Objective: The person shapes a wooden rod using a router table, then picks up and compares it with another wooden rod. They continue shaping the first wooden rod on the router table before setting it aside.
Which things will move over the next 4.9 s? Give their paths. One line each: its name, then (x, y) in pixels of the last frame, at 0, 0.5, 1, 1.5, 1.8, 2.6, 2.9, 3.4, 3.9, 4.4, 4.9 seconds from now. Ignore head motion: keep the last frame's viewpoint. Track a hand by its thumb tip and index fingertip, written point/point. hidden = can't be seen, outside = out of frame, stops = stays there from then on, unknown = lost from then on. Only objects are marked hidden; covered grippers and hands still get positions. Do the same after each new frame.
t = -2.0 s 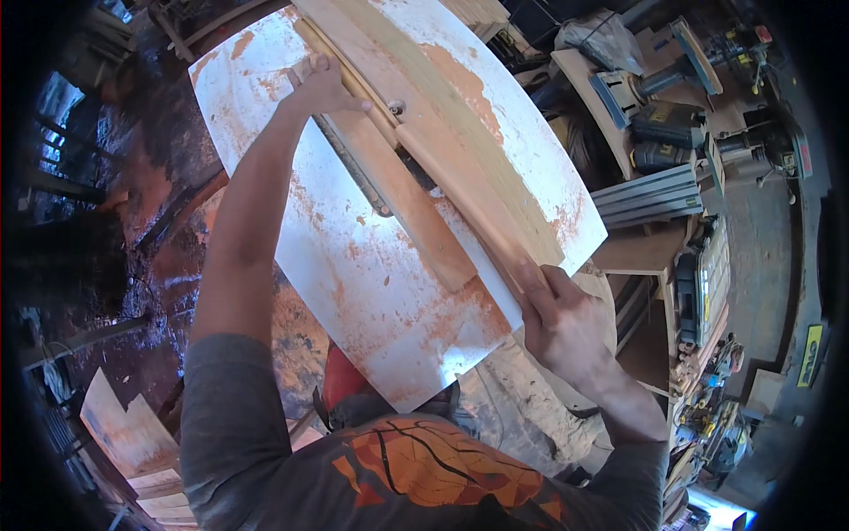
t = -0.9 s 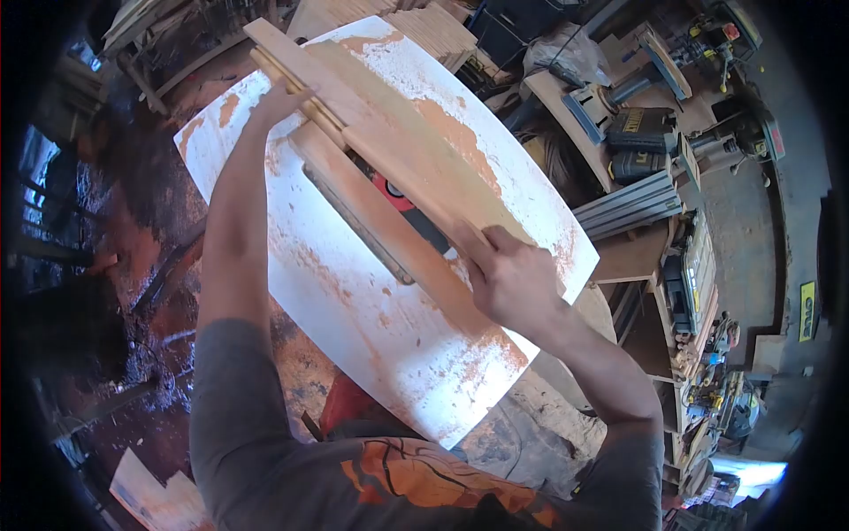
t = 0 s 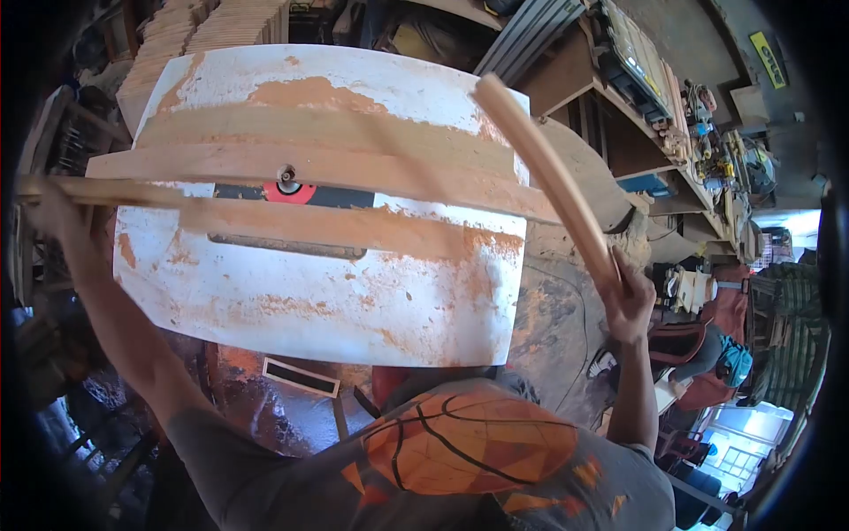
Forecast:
yellowish rounded wooden rod: (93, 191) (474, 233) (471, 224) (460, 218) (459, 216) (426, 211) (407, 209) (376, 203) (341, 200) (308, 195) (283, 193)
pinkish grooved wooden rod: (560, 183) (593, 148) (614, 209) (628, 253) (627, 253) (609, 244) (599, 238) (578, 232) (558, 231) (533, 222) (506, 219)
left hand: (49, 167)/(47, 174) (538, 264)/(555, 244) (518, 245)/(512, 208) (491, 227)/(422, 214) (491, 228)/(422, 214) (465, 224)/(387, 210) (449, 223)/(366, 208) (424, 217)/(332, 205) (392, 212)/(300, 200) (358, 209)/(268, 197) (325, 205)/(240, 194)
right hand: (600, 284)/(615, 247) (616, 241)/(620, 215) (633, 271)/(635, 251) (667, 279)/(667, 267) (663, 272)/(662, 264) (657, 261)/(653, 253) (653, 255)/(647, 247) (637, 252)/(631, 240) (626, 251)/(617, 238) (610, 246)/(597, 231) (593, 241)/(575, 226)

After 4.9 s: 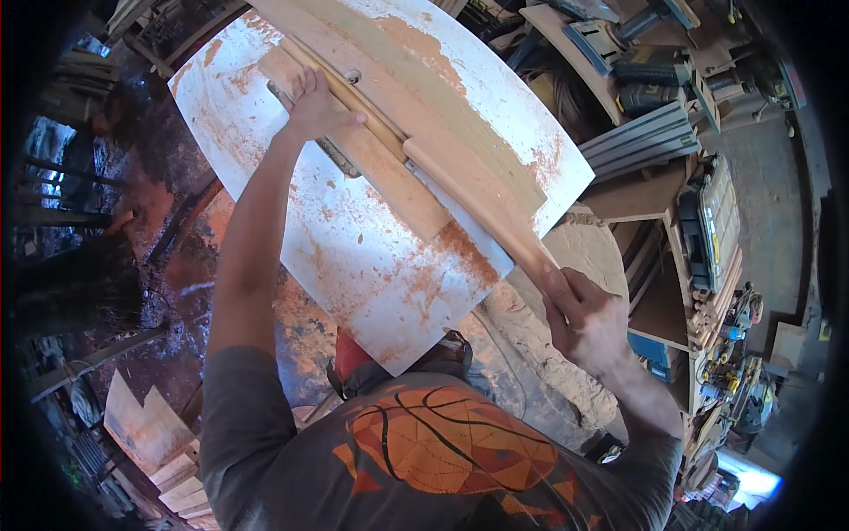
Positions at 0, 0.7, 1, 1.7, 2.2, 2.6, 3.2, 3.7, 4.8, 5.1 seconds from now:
yellowish rounded wooden rod: (342, 92) (323, 75) (317, 68) (297, 53) (288, 43) (269, 25) (214, 13) (198, 111) (705, 413) (716, 404)
pinkish grooved wooden rod: (484, 212) (454, 184) (439, 171) (404, 137) (368, 111) (305, 56) (573, 191) (603, 299) (624, 447) (645, 433)
left hand: (363, 123)/(314, 70) (344, 105)/(300, 57) (337, 98)/(295, 52) (317, 79)/(280, 39) (307, 68)/(271, 33) (286, 25)/(256, 19) outside (196, 98)/(238, 66) (696, 409)/(691, 419) (706, 399)/(701, 411)
right hand: (558, 302)/(548, 264) (530, 271)/(515, 232) (516, 259)/(504, 219) (481, 214)/(467, 178) (442, 183)/(428, 146) (365, 99)/(356, 73) (551, 304)/(581, 283) (571, 380)/(598, 368) (594, 468)/(596, 470) (616, 457)/(617, 458)

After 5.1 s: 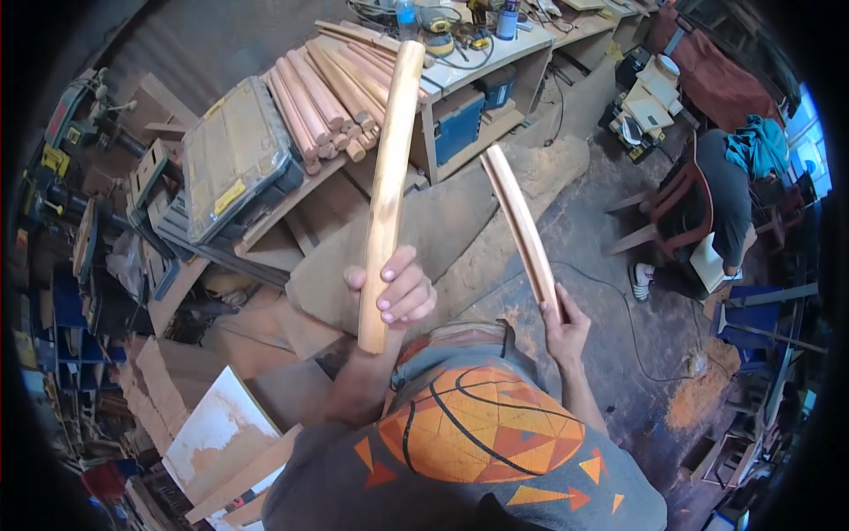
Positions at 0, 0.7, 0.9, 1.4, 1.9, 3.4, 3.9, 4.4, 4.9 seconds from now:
yellowish rounded wooden rod: (389, 192) (449, 152) (449, 189) (311, 423) (368, 514) (315, 530) (312, 517) (314, 475) (297, 470)
pinkish grooved wooden rod: (525, 230) (534, 170) (526, 153) (408, 247) (290, 422) (242, 450) (289, 450) (313, 421) (315, 426)
left hand: (354, 276)/(383, 275) (447, 268)/(475, 247) (484, 320)/(497, 284) (409, 443)/(381, 444) outside outside outside (306, 491)/(284, 484) (311, 468)/(289, 484)
right hand: (547, 304)/(558, 287) (573, 229)/(576, 211) (570, 211)/(570, 194) (483, 277)/(474, 250) (388, 451)/(374, 416) (345, 486)/(315, 474) (357, 469)/(349, 456) (360, 442)/(367, 437) (335, 441)/(343, 438)

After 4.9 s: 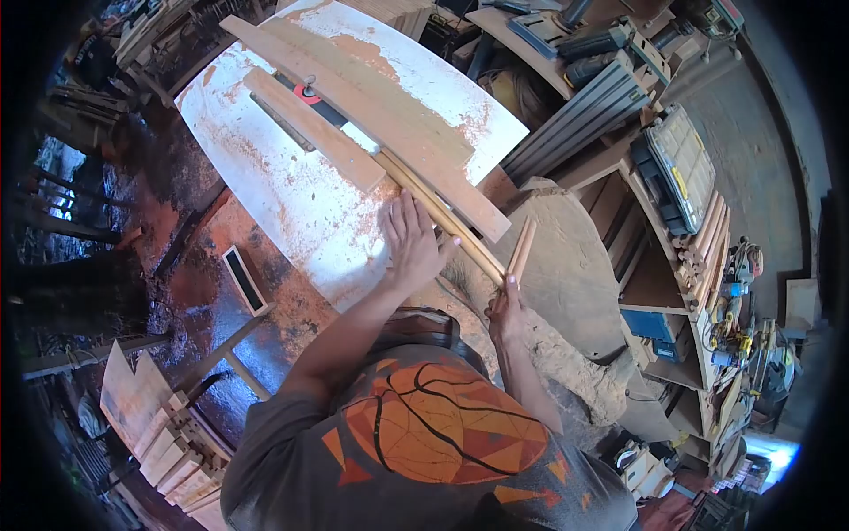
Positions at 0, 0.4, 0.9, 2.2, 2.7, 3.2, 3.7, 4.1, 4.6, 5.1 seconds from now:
yellowish rounded wooden rod: (440, 215) (413, 181) (419, 187) (391, 164) (369, 145) (349, 128) (331, 114) (316, 102) (300, 90) (286, 80)
pinkish grooved wooden rod: (521, 252) (496, 197) (552, 292) (524, 274) (492, 238) (469, 220) (445, 192) (421, 167) (393, 145) (357, 117)
left hand: (457, 240)/(413, 199) (434, 204)/(381, 167) (430, 203)/(376, 163) (408, 186)/(354, 138) unknown
right hand: (512, 278)/(499, 280) (475, 245)/(471, 243) (585, 361)/(595, 339) (579, 339)/(573, 319) (559, 307)/(546, 281) (541, 290)/(527, 257) (524, 261)/(502, 225) (500, 236)/(474, 199) (463, 206)/(442, 173) (420, 169)/(397, 135)

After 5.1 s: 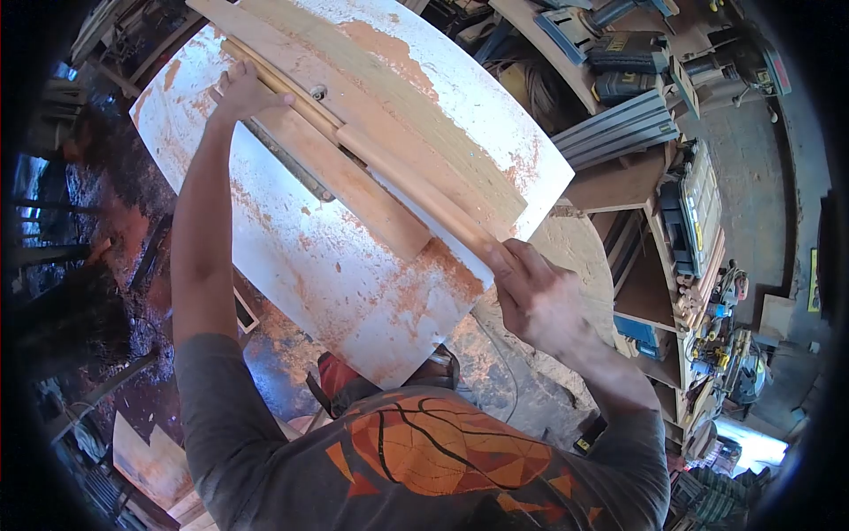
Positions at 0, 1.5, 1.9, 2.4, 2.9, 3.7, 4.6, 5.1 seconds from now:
yellowish rounded wooden rod: (279, 84) (254, 55) (247, 47) (124, 114) (127, 331) (642, 431) (487, 277) (476, 263)
pinkish grooved wooden rod: (421, 194) (549, 204) (551, 223) (561, 206) (585, 261) (635, 316) (620, 334) (584, 373)
left hand: (290, 104)/(244, 60) (230, 27)/(220, 32) (233, 24)/(223, 31) (53, 129)/(84, 88) unknown
right hand: (508, 282)/(489, 244) (545, 348)/(574, 309) (547, 363)/(573, 334) (565, 347)/(593, 317) (577, 379)/(598, 356) (610, 388)/(629, 368) (596, 400)/(612, 385) (606, 421)/(613, 411)

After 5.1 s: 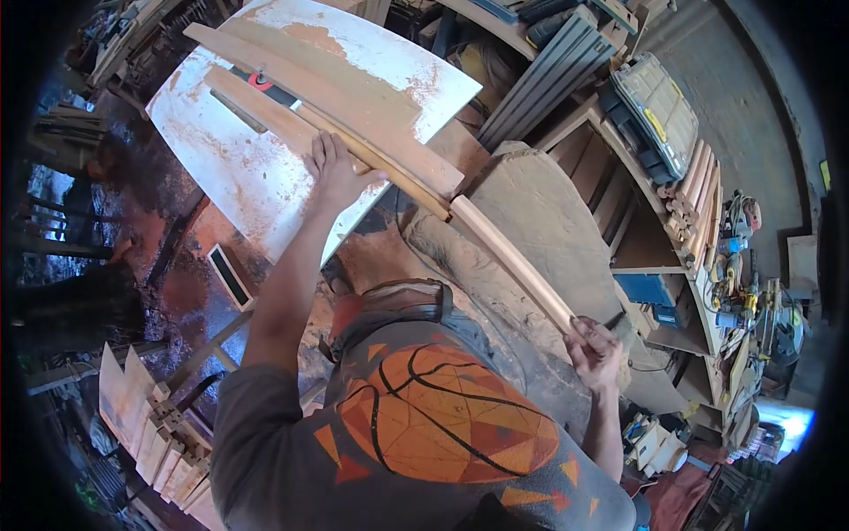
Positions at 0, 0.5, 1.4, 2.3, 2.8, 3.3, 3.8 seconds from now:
yellowish rounded wooden rod: (371, 157) (366, 153) hidden (331, 128) (323, 122) (310, 115) (299, 108)
pinkish grooved wooden rod: (517, 265) (517, 248) (510, 251) (465, 215) (449, 199) (423, 173) (409, 162)
right hand: (571, 339)/(574, 320) (586, 314)/(583, 295) (575, 317)/(573, 297) (539, 286)/(525, 257) (528, 270)/(510, 238) (508, 239)/(486, 206) (496, 224)/(470, 190)

